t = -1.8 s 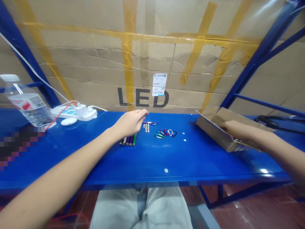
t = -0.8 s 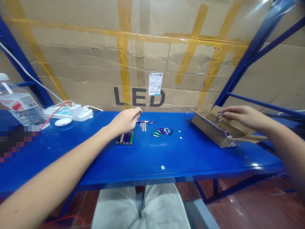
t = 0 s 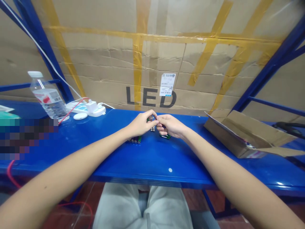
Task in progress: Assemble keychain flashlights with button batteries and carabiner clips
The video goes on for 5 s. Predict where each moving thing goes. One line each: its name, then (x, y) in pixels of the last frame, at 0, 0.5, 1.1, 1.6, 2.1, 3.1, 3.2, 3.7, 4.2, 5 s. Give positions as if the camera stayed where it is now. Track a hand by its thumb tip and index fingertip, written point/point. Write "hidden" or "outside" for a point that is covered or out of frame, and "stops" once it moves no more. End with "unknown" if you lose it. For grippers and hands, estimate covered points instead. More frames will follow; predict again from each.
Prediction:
green keychain flashlight: (150, 118) (149, 120) (146, 116) (149, 119) (143, 114) (149, 118) (148, 117) (149, 119) hidden hidden
purple carabiner clip: (158, 121) (159, 122) (158, 117) (159, 123) (192, 110) hidden hidden hidden hidden hidden
silver flashlight end cap: hidden hidden (155, 116) (156, 120) (149, 113) (156, 122) (156, 121) (158, 121) (157, 119) (162, 122)
left hand: (157, 121)/(156, 120) (157, 121)/(157, 121) (156, 117)/(149, 118) (157, 121)/(152, 121) (150, 115)/(151, 114) (158, 120)/(152, 117) (157, 116)/(153, 117) (157, 121)/(157, 121) (156, 118)/(153, 125) (159, 122)/(159, 126)
right hand: (153, 116)/(157, 122) (157, 124)/(156, 120) (159, 118)/(161, 116) (156, 121)/(160, 123) (194, 110)/(194, 111) (159, 123)/(159, 126) (161, 120)/(160, 124) (162, 121)/(161, 124) (161, 118)/(158, 122) (160, 122)/(165, 126)

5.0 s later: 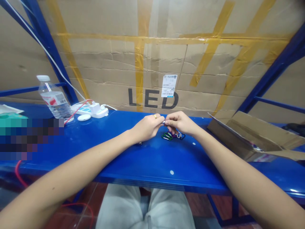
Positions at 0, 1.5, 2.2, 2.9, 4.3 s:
green keychain flashlight: hidden hidden (147, 116) (153, 121) (155, 120)
green carabiner clip: (166, 136) (166, 136) (166, 135) (165, 123) (163, 121)
left hand: (161, 124)/(161, 127) (162, 124)/(162, 127) (153, 114)/(156, 114) (158, 121)/(161, 121) (156, 121)/(158, 119)
right hand: (162, 123)/(167, 127) (163, 123)/(167, 127) (166, 139)/(164, 140) (164, 123)/(162, 117) (161, 126)/(160, 123)

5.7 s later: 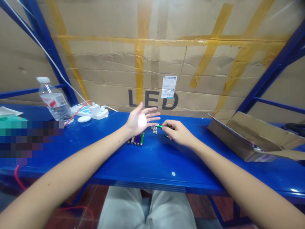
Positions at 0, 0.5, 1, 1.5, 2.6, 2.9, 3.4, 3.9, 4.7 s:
green keychain flashlight: (160, 127) (160, 126) (161, 126) (161, 126) (163, 125) (163, 125) (163, 126) (158, 116) (154, 121)
left hand: (143, 102)/(158, 108) (144, 102)/(159, 110) (144, 102)/(159, 110) (145, 102)/(159, 110) (144, 103)/(160, 111) (144, 103)/(160, 111) (145, 103)/(160, 111) (155, 117)/(155, 116) (150, 120)/(153, 120)
right hand: (162, 127)/(162, 131) (163, 128)/(162, 131) (163, 127)/(163, 131) (163, 128)/(163, 131) (167, 126)/(167, 130) (167, 126)/(167, 130) (167, 127)/(167, 130) (162, 118)/(158, 116) (163, 122)/(159, 122)

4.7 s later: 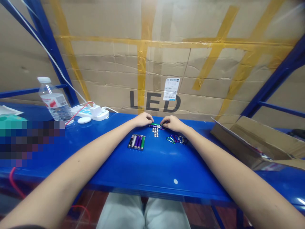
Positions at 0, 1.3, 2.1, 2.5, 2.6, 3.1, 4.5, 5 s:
green keychain flashlight: (143, 142) (143, 142) (165, 148) (167, 128) (167, 128) (165, 129) (165, 133) (170, 127)
silver button battery: hidden hidden hidden hidden hidden hidden (147, 129) (168, 125)
left hand: (151, 123)/(154, 123) (143, 128)/(145, 128) (150, 133)/(152, 134) (152, 129)/(153, 132) (153, 130)/(152, 132) (152, 131)/(151, 132) (144, 132)/(146, 132) (167, 127)/(170, 126)
right hand: (165, 125)/(160, 125) (150, 139)/(148, 142) (170, 153)/(166, 148) (168, 133)/(165, 127) (167, 133)/(164, 127) (167, 134)/(164, 129) (166, 137)/(163, 134) (169, 130)/(167, 128)

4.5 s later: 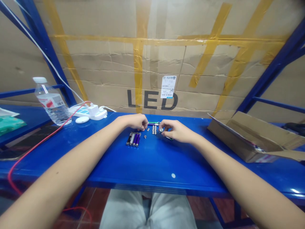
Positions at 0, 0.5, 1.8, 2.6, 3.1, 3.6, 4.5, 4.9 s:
green keychain flashlight: (163, 130) (168, 123) (167, 121) (168, 118) (168, 119) (167, 120) (163, 129) (163, 128)
silver button battery: (145, 127) (165, 121) (161, 120) (167, 117) hidden hidden hidden hidden
left hand: (142, 129)/(144, 130) (165, 123)/(167, 123) (158, 121)/(162, 122) (164, 121)/(166, 119) (164, 121)/(166, 121) (154, 120)/(156, 120) (146, 128)/(144, 130) (144, 126)/(143, 129)
right hand: (163, 133)/(161, 131) (166, 127)/(164, 125) (165, 125)/(165, 122) (167, 122)/(167, 119) (167, 123)/(167, 120) (167, 123)/(167, 120) (163, 132)/(162, 130) (162, 132)/(162, 129)

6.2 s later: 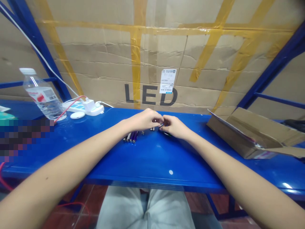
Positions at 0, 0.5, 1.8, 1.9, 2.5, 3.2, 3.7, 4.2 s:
green keychain flashlight: (162, 125) (162, 123) (162, 123) (162, 123) (149, 109) (153, 114) (153, 114) (157, 113)
silver flashlight end cap: (142, 133) (142, 133) (142, 133) (142, 133) (142, 133) (142, 133) (153, 138) (162, 114)
silver button battery: (147, 124) (147, 124) (161, 122) hidden hidden hidden hidden hidden
left hand: (160, 124)/(163, 125) (146, 121)/(150, 123) (159, 122)/(162, 123) (160, 122)/(162, 121) (151, 106)/(152, 104) (157, 113)/(158, 112) (157, 112)/(157, 111) (160, 118)/(160, 114)
right hand: (162, 128)/(161, 125) (161, 128)/(161, 125) (161, 127)/(162, 124) (160, 126)/(162, 123) (148, 127)/(148, 126) (160, 123)/(156, 124) (156, 138)/(153, 141) (163, 114)/(164, 114)

